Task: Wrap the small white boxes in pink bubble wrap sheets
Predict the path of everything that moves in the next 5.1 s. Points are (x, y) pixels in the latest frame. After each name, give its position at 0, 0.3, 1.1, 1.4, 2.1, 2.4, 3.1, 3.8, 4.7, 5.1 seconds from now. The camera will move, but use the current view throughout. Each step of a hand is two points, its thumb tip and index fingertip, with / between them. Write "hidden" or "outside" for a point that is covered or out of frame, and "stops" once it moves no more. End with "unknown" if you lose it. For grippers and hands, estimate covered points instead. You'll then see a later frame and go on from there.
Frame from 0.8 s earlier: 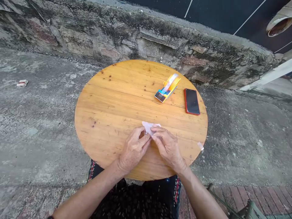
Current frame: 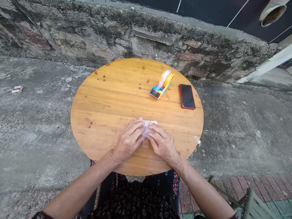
left hand: (143, 133)/(147, 128) (144, 133)/(148, 130) (143, 133)/(149, 127) (144, 133)/(150, 128) (144, 133)/(150, 128) (143, 132)/(149, 128) (145, 133)/(149, 128) (144, 133)/(148, 130) (146, 132)/(149, 117) (144, 129)/(147, 116)
right hand: (151, 138)/(146, 135) (158, 138)/(158, 119) (156, 136)/(151, 126) (156, 135)/(150, 128) (156, 136)/(151, 127) (155, 136)/(151, 126) (154, 136)/(147, 129) (152, 136)/(147, 128) (150, 126)/(148, 123) (149, 125)/(146, 117)

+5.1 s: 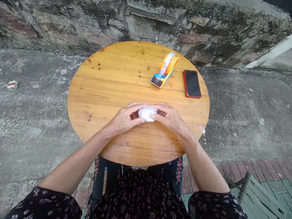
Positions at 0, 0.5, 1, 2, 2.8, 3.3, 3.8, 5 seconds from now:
right hand: (151, 117)/(148, 107) (153, 118)/(148, 107) (154, 119)/(148, 111) (155, 119)/(151, 113) (150, 120)/(148, 114) (153, 119)/(148, 112) (151, 115)/(148, 116) (150, 122)/(144, 122)

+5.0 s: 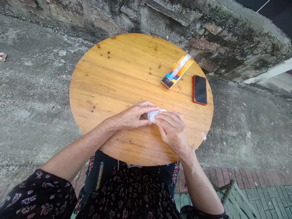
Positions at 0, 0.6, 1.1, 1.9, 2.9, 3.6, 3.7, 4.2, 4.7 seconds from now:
pink bubble wrap sheet: (154, 116) (155, 115) (157, 116) (157, 117) (157, 119) (157, 123) stops
left hand: (152, 123)/(164, 111) (153, 122)/(165, 110) (154, 122)/(163, 110) (155, 123)/(165, 111) (152, 124)/(160, 114) (149, 128)/(154, 114) (149, 127)/(154, 115) (150, 127)/(154, 118) (147, 127)/(151, 117)
right hand: (159, 123)/(153, 122) (159, 124)/(154, 122) (161, 132)/(155, 128) (166, 121)/(159, 114) (166, 125)/(161, 118) (167, 132)/(168, 122) (164, 131)/(166, 120) (161, 130)/(162, 120) (160, 130)/(162, 118)

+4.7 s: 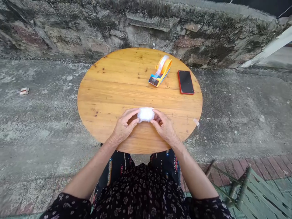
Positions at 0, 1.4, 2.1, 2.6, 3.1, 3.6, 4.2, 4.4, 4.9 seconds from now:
pink bubble wrap sheet: (146, 114) (147, 115) (147, 112) (147, 112) (146, 120) (146, 118) (143, 118) stops
left hand: (139, 119)/(141, 110) (139, 121)/(137, 111) (141, 118)/(139, 110) (140, 117)/(141, 109) (140, 113)/(143, 113) (140, 125)/(143, 110) (141, 124)/(144, 112) (140, 124)/(144, 112) (143, 123)/(144, 113)
right hand: (151, 121)/(152, 110) (157, 121)/(158, 109) (154, 116)/(153, 105) (151, 117)/(151, 105) (153, 116)/(151, 110) (156, 111)/(155, 113) (147, 122)/(146, 120) (147, 120)/(146, 121) (149, 114)/(148, 117)

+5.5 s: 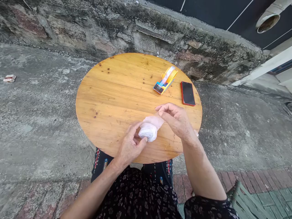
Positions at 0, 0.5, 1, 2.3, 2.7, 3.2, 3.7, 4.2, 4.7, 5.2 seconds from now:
pink bubble wrap sheet: (150, 128) (153, 123) (155, 119) (151, 117) (151, 117) (149, 121) (153, 119) (156, 118) (152, 118) (150, 109)
left hand: (145, 138)/(144, 124) (143, 136)/(145, 123) (143, 125)/(143, 119) (147, 136)/(143, 120) (147, 132)/(145, 120) (146, 104)/(144, 107) (144, 103)/(142, 107) (152, 111)/(144, 115) (148, 107)/(145, 110) (136, 98)/(130, 100)
right hand: (160, 113)/(161, 116) (163, 104)/(164, 107) (165, 93)/(167, 97) (160, 133)/(161, 121) (157, 114)/(159, 111) (152, 105)/(155, 104) (167, 107)/(166, 112) (170, 122)/(170, 118) (164, 121)/(161, 121) (167, 119)/(163, 118)

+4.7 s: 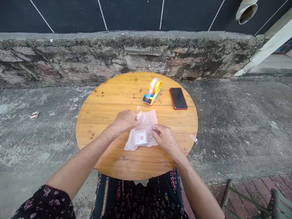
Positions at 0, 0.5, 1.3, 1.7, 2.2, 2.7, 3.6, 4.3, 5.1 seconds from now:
pink bubble wrap sheet: (142, 130) (139, 122) (138, 133) stops
small white box with red logo: (141, 138) (141, 138) (141, 138) (141, 128) (176, 120) stops
left hand: (137, 121)/(134, 124) (125, 114)/(118, 117) (125, 154)/(122, 156) (125, 151)/(123, 152) (125, 144)/(128, 145) (137, 149)/(134, 133) (133, 139)/(132, 125) (147, 145)/(147, 129) (134, 183)/(142, 163)
right hand: (153, 131)/(151, 131) (155, 129)/(151, 129) (153, 144)/(147, 138) (144, 132)/(142, 121) (173, 125)/(175, 115) (144, 146)/(144, 132) (149, 134)/(150, 122) (132, 119)/(128, 120) (131, 120)/(127, 120)

